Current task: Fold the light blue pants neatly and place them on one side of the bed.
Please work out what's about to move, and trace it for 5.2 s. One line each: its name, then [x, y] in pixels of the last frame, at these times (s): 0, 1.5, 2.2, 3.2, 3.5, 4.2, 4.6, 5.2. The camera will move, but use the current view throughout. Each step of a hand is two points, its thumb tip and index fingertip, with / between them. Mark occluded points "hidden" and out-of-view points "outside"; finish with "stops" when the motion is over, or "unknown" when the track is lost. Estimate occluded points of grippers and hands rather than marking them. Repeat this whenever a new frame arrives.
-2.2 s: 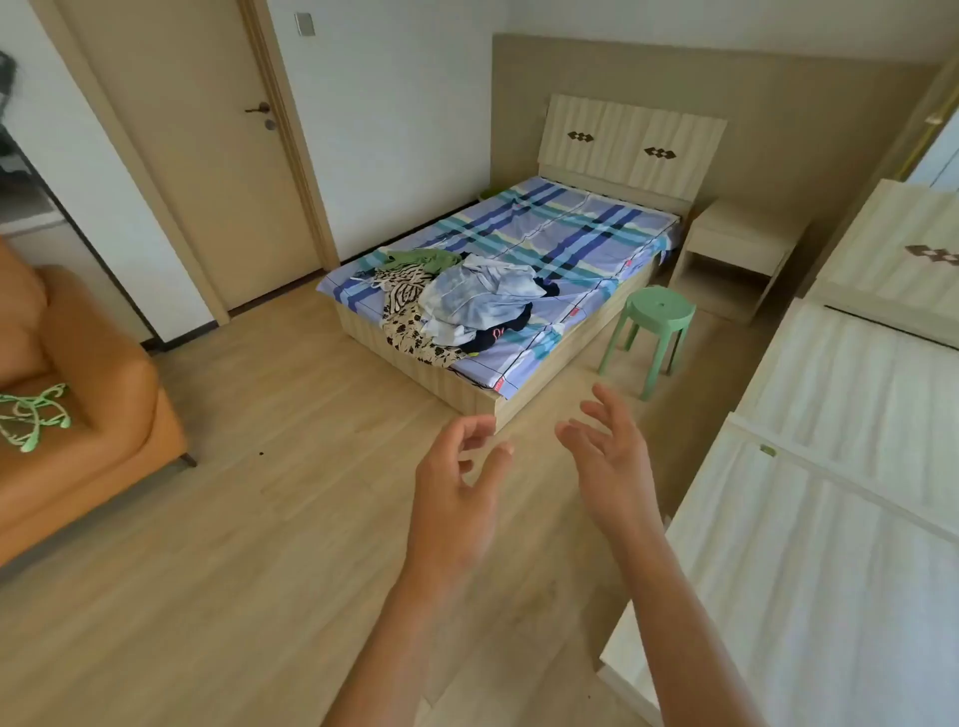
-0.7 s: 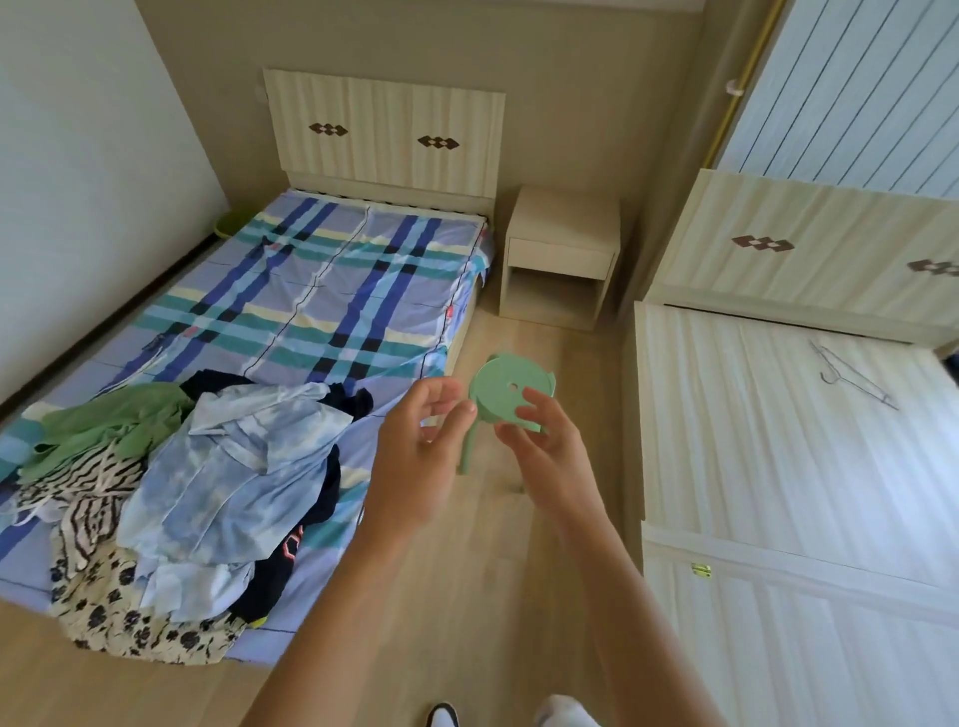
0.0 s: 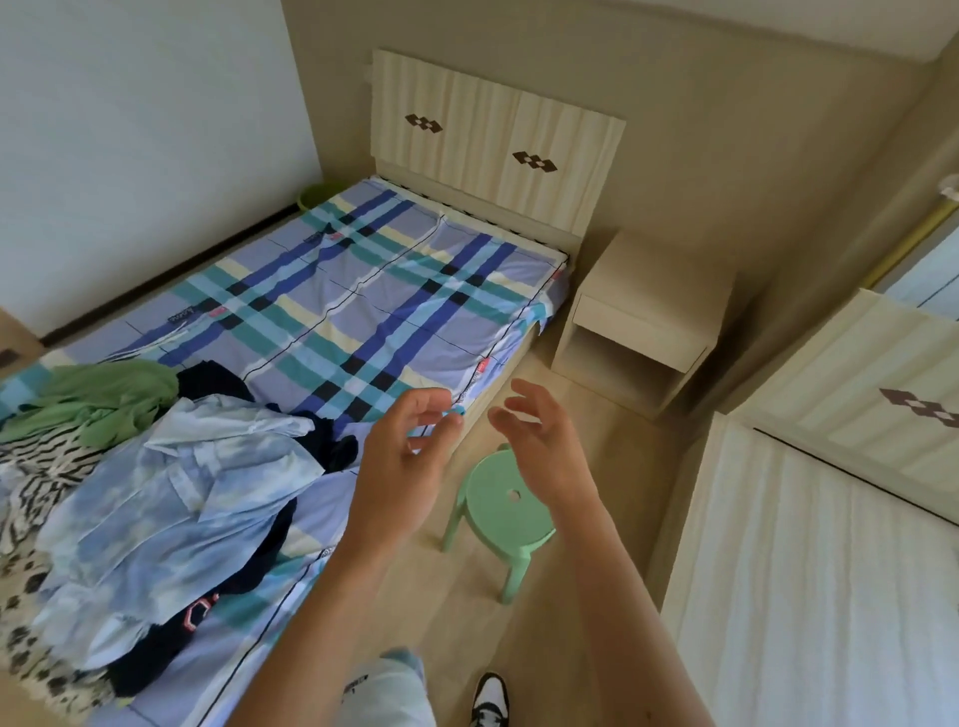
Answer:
light blue tie-dye pants: [172, 510] [172, 510] [172, 510] [172, 510] [172, 510] [231, 478] [267, 468] [270, 460]
left hand: [457, 412]/[456, 400] [302, 233]/[295, 232] [305, 318]/[295, 318] [304, 423]/[272, 431] [300, 473]/[256, 452] [319, 414]/[320, 414] [367, 395]/[374, 387] [349, 406]/[312, 405]
right hand: [493, 407]/[510, 380] [318, 258]/[316, 253] [311, 327]/[302, 321] [328, 409]/[317, 397] [327, 410]/[316, 396] [345, 403]/[331, 388] [361, 410]/[347, 393] [351, 371]/[348, 363]

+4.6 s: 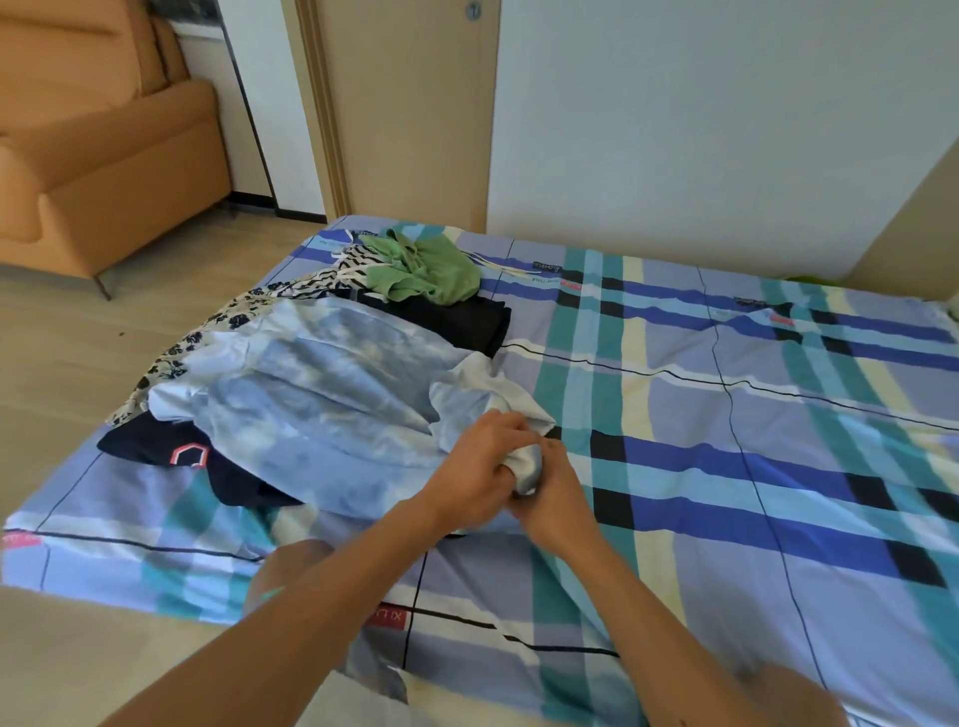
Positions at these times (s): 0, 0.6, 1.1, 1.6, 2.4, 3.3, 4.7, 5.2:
light blue tie-dye pants: [345, 408] [359, 406] [419, 425] [556, 446] [496, 483] [564, 508] [584, 453] [599, 472]
left hand: [504, 474]/[528, 478] [483, 461]/[450, 399] [577, 409]/[591, 373] [430, 523]/[408, 442] [425, 470]/[413, 465] [510, 530]/[490, 505] [476, 328]/[502, 342] [491, 374]/[503, 374]
right hand: [490, 488]/[506, 441] [519, 405]/[529, 387] [572, 444]/[568, 409] [756, 432]/[762, 396] [593, 457]/[608, 418] [634, 411]/[611, 403] [750, 395]/[730, 388] [752, 388]/[736, 408]

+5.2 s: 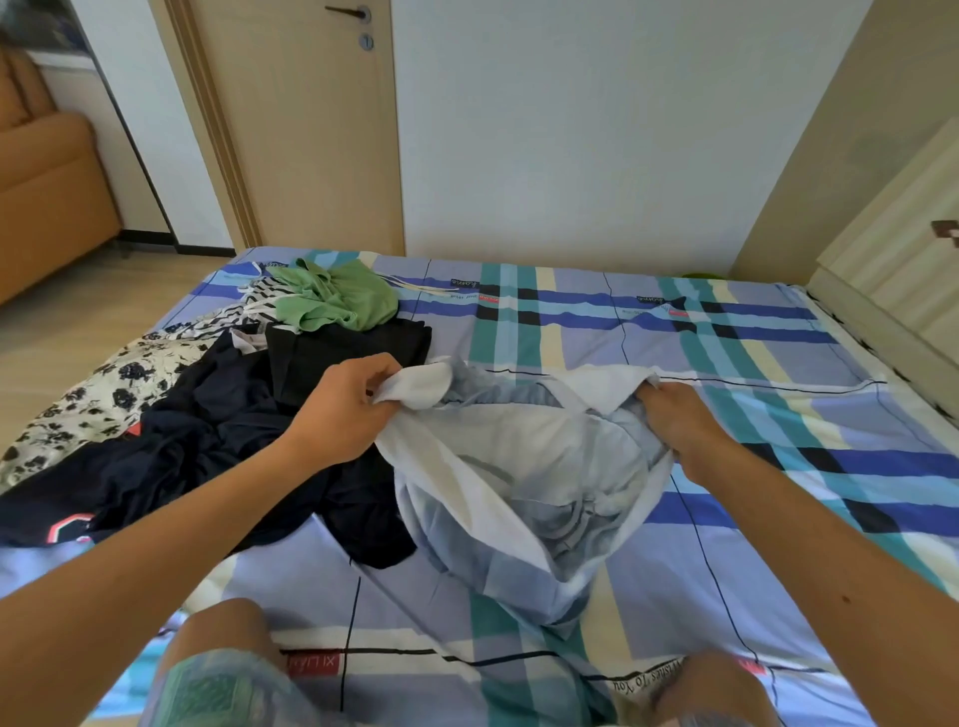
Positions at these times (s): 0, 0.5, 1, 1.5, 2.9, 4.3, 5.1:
light blue tie-dye pants: [517, 477] [513, 496] [505, 497] [511, 449] [514, 472] outside outside
left hand: [391, 396]/[403, 394] [364, 394]/[392, 395] [383, 423]/[384, 392] [410, 353]/[376, 319] [419, 342]/[401, 301] unknown
right hand: [635, 379]/[624, 399] [608, 401]/[613, 408] [601, 436]/[598, 426] [625, 345]/[631, 342] [599, 464]/[609, 428] unknown

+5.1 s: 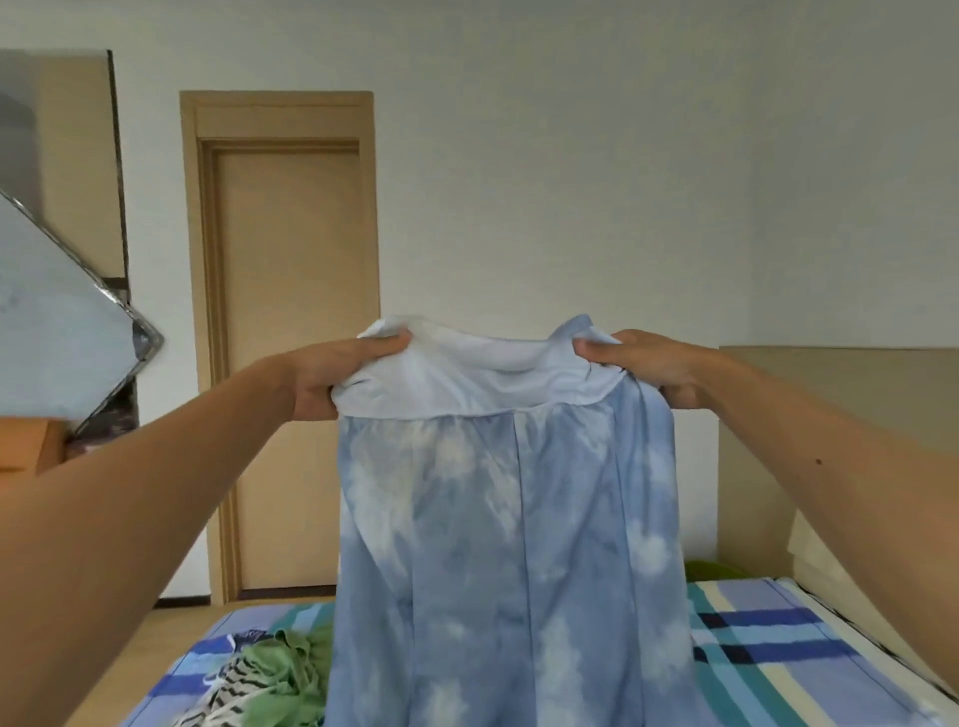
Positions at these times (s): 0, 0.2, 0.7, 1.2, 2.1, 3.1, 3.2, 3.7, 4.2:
light blue tie-dye pants: [509, 540] [517, 563] [507, 599] [493, 607] outside [490, 399] [501, 402] outside outside
left hand: [405, 328]/[413, 357] [396, 370]/[408, 401] [433, 400]/[422, 423] [477, 458]/[491, 408] [427, 580]/[438, 586] [450, 200]/[457, 195] [456, 240]/[450, 249] outside outside
right hand: [568, 350]/[569, 375] [581, 389]/[574, 408] [529, 428]/[534, 426] [489, 384]/[476, 412] [490, 593]/[491, 571] [539, 198]/[530, 197] [537, 253]/[532, 259] outside outside

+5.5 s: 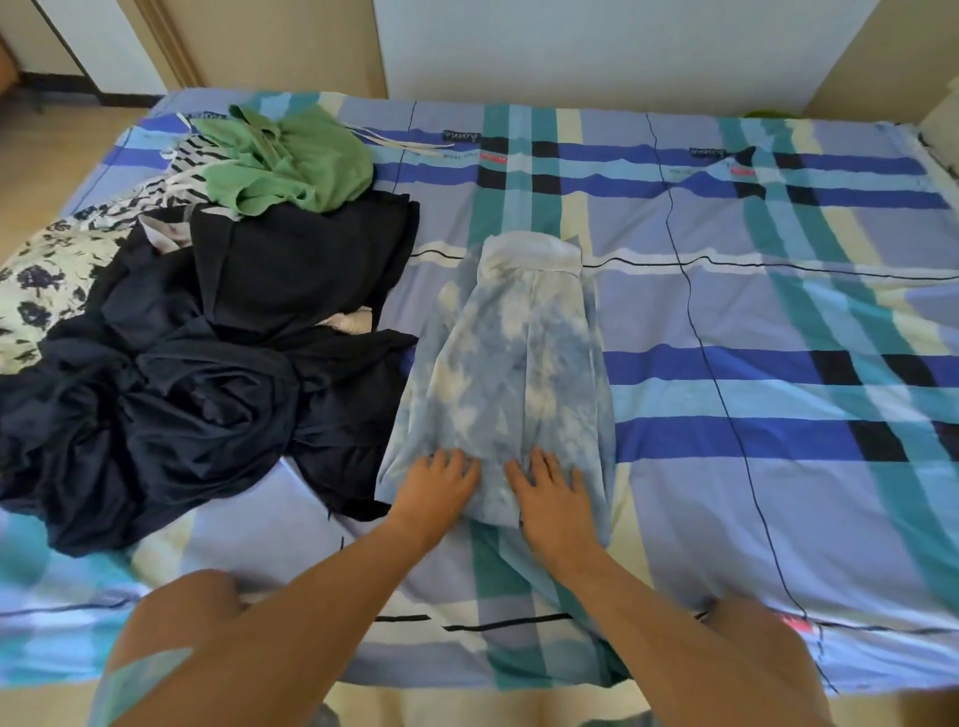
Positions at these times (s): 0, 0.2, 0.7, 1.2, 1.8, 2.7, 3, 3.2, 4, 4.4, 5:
light blue tie-dye pants: [506, 382] [507, 378] [498, 474] [487, 516] [493, 477] [496, 469] [492, 465] [494, 463] [852, 344] [790, 474] [813, 484]
left hand: [450, 484]/[468, 452] [446, 466]/[458, 465] [426, 616]/[440, 614] [431, 463]/[463, 456] [444, 534]/[440, 477] [457, 515]/[447, 513] [462, 488]/[450, 494] [467, 495]/[450, 492] [849, 398]/[847, 373] [725, 517]/[686, 491] [684, 531]/[681, 485]
right hand: [520, 500]/[514, 452] [528, 498]/[509, 466] [531, 633]/[517, 624] [567, 479]/[558, 474] [529, 542]/[543, 492] [521, 503]/[535, 495] [519, 499]/[537, 489] [525, 497]/[537, 481] outside/[957, 372] [846, 530]/[899, 493] [777, 502]/[811, 460]

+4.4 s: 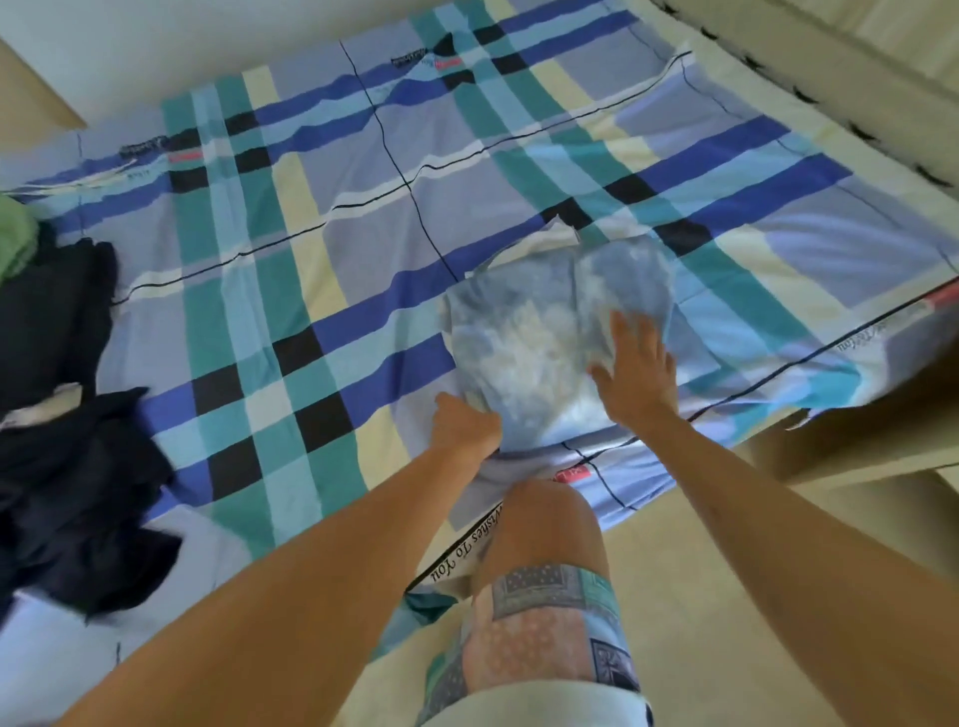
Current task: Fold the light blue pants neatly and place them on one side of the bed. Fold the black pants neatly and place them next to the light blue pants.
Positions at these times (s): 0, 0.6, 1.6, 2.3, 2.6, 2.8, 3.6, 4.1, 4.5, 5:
black pants: [72, 502] [72, 502] [23, 538] [7, 606] [92, 572] [127, 540] [157, 423] [175, 430] [270, 527] [268, 489]
left hand: [486, 412]/[457, 404] [431, 450]/[426, 405] outside outside [69, 627]/[33, 630] [56, 609]/[59, 636] outside outside [116, 654]/[140, 576] [27, 603]/[91, 537]
right hand: [595, 368]/[621, 313] [502, 379]/[521, 324] [236, 582]/[244, 518] [66, 547]/[43, 584] [133, 592]/[96, 571] [100, 596]/[45, 576] [110, 540]/[181, 440] outside/[22, 494] [129, 561]/[122, 548] [278, 572]/[295, 549]

